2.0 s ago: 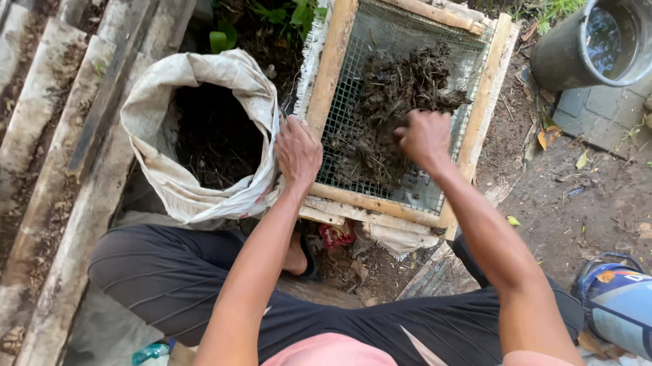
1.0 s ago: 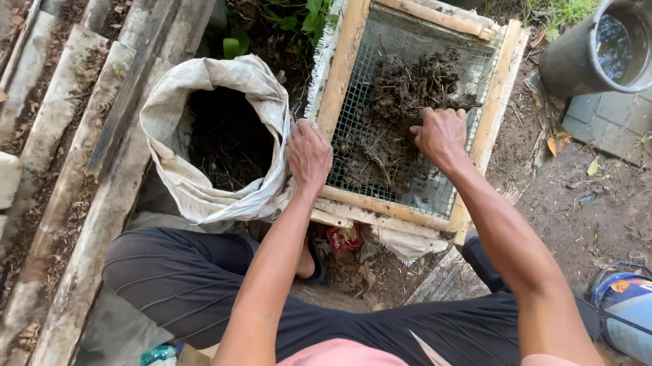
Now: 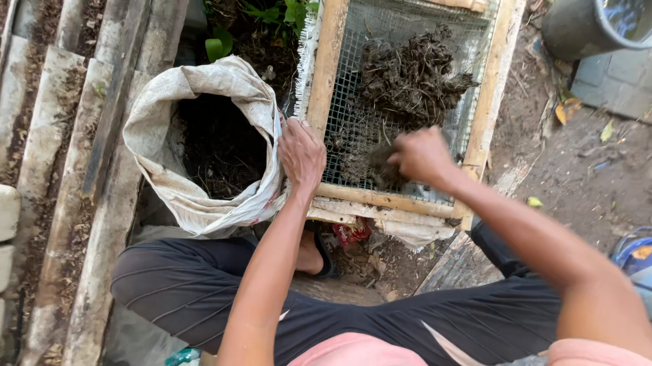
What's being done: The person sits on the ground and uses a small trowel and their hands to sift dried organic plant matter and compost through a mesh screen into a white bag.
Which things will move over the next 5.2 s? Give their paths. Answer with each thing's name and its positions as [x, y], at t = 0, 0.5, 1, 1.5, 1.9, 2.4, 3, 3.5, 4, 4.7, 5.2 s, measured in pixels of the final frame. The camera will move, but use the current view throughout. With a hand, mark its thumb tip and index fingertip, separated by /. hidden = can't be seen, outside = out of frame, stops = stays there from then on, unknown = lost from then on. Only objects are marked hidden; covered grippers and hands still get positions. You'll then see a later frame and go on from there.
small dark metal trowel: [385, 160] [413, 124] [418, 121] [397, 153] [428, 83] [400, 141] [393, 127] [390, 141] [441, 139] [501, 141] [497, 137]
clump of dark compost with dried stems: [405, 94] [401, 96] [406, 92] [409, 94] [400, 99] [406, 97] [389, 105] [398, 98] [398, 114] [430, 132] [422, 106]
left hand: [300, 124]/[302, 127] [302, 124]/[303, 126] [301, 124]/[304, 127] [300, 122]/[303, 125] [305, 124]/[301, 126] [301, 124]/[302, 126] [299, 124]/[303, 126] [299, 121]/[302, 123] [315, 131]/[313, 120] [434, 124]/[426, 124] [395, 154]/[393, 149]
right hand: [392, 166]/[407, 157] [417, 133]/[434, 124] [417, 122]/[433, 117] [403, 152]/[415, 141] [425, 73]/[448, 79] [405, 145]/[417, 137] [401, 128]/[415, 116] [389, 138]/[401, 132] [438, 142]/[463, 143] [504, 133]/[529, 142] [500, 130]/[523, 137]

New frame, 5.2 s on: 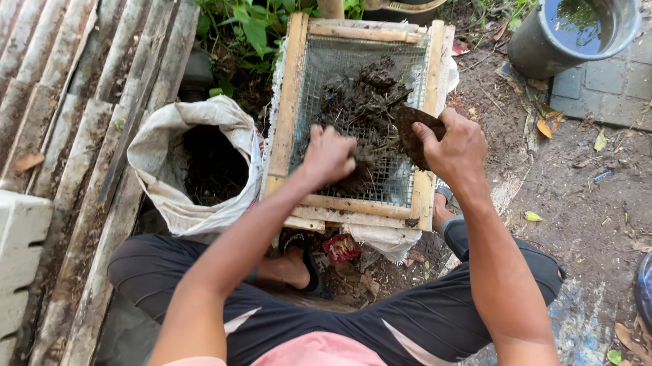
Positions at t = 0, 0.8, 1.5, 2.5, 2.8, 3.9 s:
small dark metal trowel: [417, 134] [395, 153] [357, 146] [335, 150] [340, 161] [349, 133]
clump of dark compost with dried stems: [365, 120] [350, 139] [344, 128] [353, 114] [354, 118] [350, 128]
left hand: [348, 162]/[347, 158] [328, 122]/[327, 129] [284, 136]/[274, 118] stops
right hand: [416, 128]/[440, 133] [393, 146]/[408, 149] [350, 135]/[362, 131] [338, 151]/[348, 145] [344, 169]/[359, 164] [351, 137]/[362, 128]

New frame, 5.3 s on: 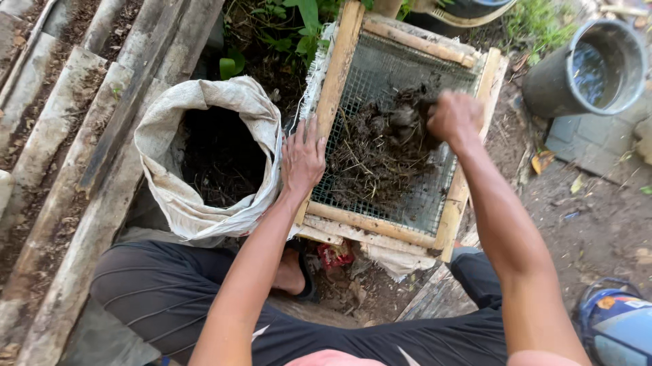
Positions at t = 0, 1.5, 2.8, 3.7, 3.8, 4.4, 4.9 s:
small dark metal trowel: [429, 120] [424, 122] [404, 141] [416, 114] [412, 140] [420, 141] [414, 112]
right hand: [435, 115]/[446, 114] [420, 118]/[432, 114] [400, 141]/[413, 137] [416, 117]/[430, 111] [412, 147]/[428, 143] [420, 143]/[435, 143] [422, 108]/[434, 112]

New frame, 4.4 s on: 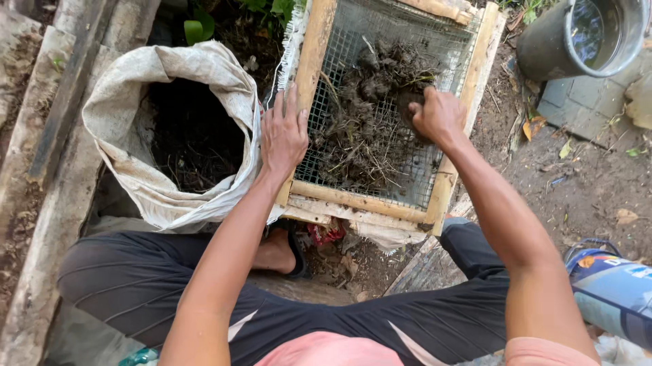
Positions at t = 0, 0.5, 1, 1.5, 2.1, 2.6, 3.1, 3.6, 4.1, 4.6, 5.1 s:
small dark metal trowel: [412, 110] [405, 78] [410, 114] [396, 96] [396, 121] [394, 105] [399, 95] [407, 115] [406, 101] [409, 75] [386, 115]
right hand: [412, 113]/[428, 112] [414, 73]/[427, 77] [409, 119]/[426, 116] [395, 94]/[410, 91] [398, 122]/[411, 122] [395, 108]/[410, 105] [406, 101]/[419, 99] [410, 117]/[427, 116] [402, 98]/[419, 96] [410, 68]/[425, 70] [386, 119]/[402, 116]

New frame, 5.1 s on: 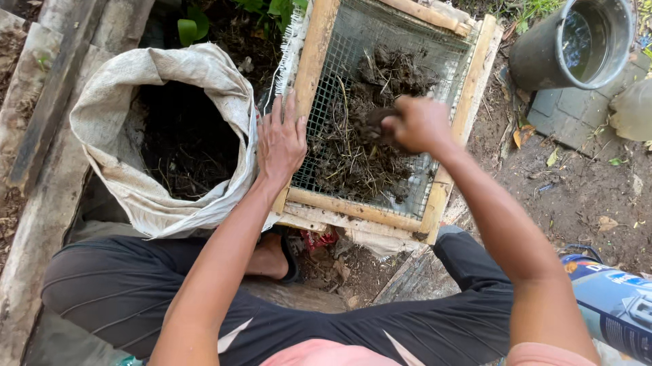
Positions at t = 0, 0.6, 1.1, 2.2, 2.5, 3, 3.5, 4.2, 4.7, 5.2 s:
small dark metal trowel: [384, 126] [388, 112] [396, 106] [387, 144] [385, 155] [396, 75] [381, 43] [357, 111] [402, 50] [395, 111]
right hand: [384, 130]/[400, 127] [390, 117]/[403, 113] [397, 112]/[410, 105] [375, 99]/[379, 93] [392, 154]/[401, 158] [398, 73]/[414, 84] [385, 46]/[398, 38] [363, 110]/[375, 107] [406, 47]/[415, 43] [394, 107]/[406, 111]

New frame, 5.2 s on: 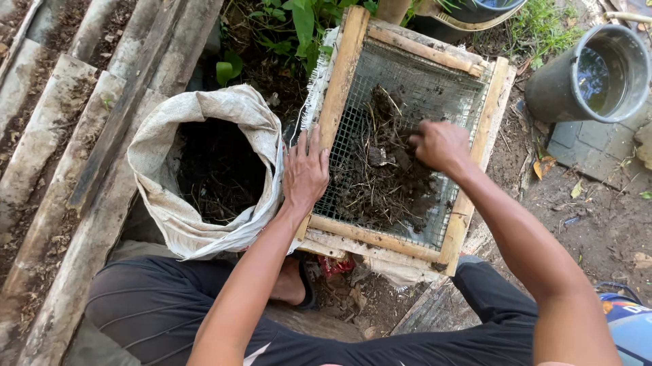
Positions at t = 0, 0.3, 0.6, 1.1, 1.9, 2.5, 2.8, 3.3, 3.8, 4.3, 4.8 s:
small dark metal trowel: [413, 144] [390, 94] [392, 82] [401, 83] [452, 106] [399, 110] [447, 108] [411, 103] [422, 94] [438, 102] [473, 162]
left hand: [322, 151]/[316, 124] [322, 150]/[317, 123] [321, 147]/[317, 119] [323, 149]/[317, 121] [322, 147]/[315, 123] [322, 148]/[318, 123] [322, 149]/[318, 124] [322, 149]/[317, 122] [323, 149]/[318, 124] [323, 149]/[318, 123] [373, 163]/[367, 162]
right hand: [412, 140]/[423, 144] [396, 90]/[411, 87] [394, 85]/[407, 82] [405, 85]/[417, 85] [455, 98]/[471, 106] [398, 102]/[410, 107] [446, 101]/[460, 104] [411, 108]/[424, 109] [422, 94]/[437, 96] [436, 102]/[452, 107] [479, 147]/[474, 159]

